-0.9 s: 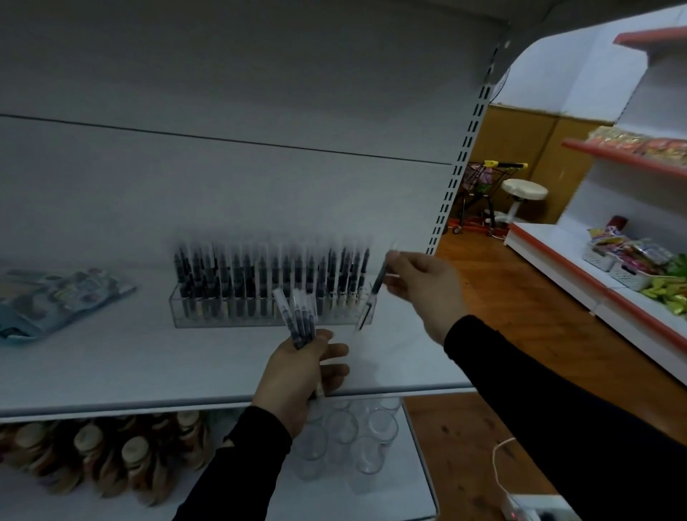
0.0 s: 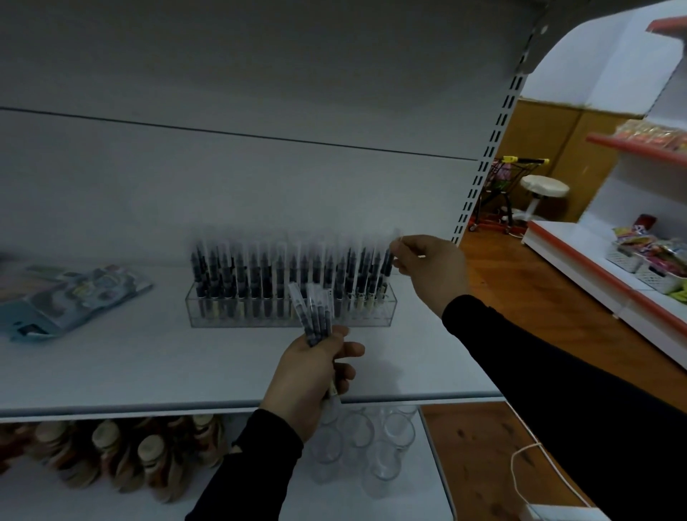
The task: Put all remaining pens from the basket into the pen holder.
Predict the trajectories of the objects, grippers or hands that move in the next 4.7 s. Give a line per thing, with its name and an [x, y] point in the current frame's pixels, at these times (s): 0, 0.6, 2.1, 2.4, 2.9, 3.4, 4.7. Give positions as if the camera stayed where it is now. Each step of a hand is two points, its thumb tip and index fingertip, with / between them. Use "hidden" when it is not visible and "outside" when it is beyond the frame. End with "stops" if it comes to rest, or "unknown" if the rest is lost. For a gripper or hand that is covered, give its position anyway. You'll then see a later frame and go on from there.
black pen with clear cap: hidden hidden [391, 266] [375, 250] [360, 258] [352, 276] hidden
left hand: [337, 331]/[348, 330] [339, 334]/[350, 330] [329, 328]/[329, 343] [322, 337]/[333, 339] [325, 334]/[337, 327] [326, 331]/[336, 325] [342, 334]/[344, 320]
right hand: [396, 241]/[394, 244] [396, 245]/[392, 255] [410, 241]/[403, 245] [391, 226]/[384, 229] [372, 230]/[367, 243] [364, 253]/[359, 266] [401, 232]/[399, 231]

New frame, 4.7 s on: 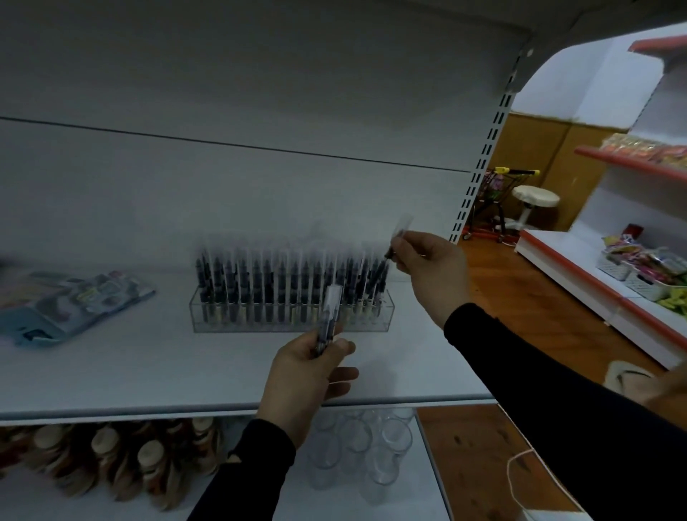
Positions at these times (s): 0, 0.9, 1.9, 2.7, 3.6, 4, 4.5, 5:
black pen with clear cap: [388, 257] [365, 288] hidden hidden hidden hidden hidden hidden
black pen with clear cap: hidden hidden [392, 311] [384, 269] [378, 296] hidden hidden hidden
black pen with clear cap: hidden hidden [329, 345] [341, 337] [342, 339] [370, 357] [427, 297] [405, 267]
left hand: [343, 337]/[344, 324] [338, 332]/[340, 323] [346, 345]/[353, 351] [354, 347]/[354, 338] [352, 350]/[355, 339] [380, 370]/[385, 358] [340, 363]/[308, 338] [332, 369]/[299, 354]
right hand: [399, 239]/[397, 239] [371, 270]/[370, 271] [408, 278]/[399, 288] [394, 248]/[390, 252] [384, 288]/[380, 302] [371, 331]/[368, 337] [442, 274]/[434, 274] [415, 246]/[412, 247]

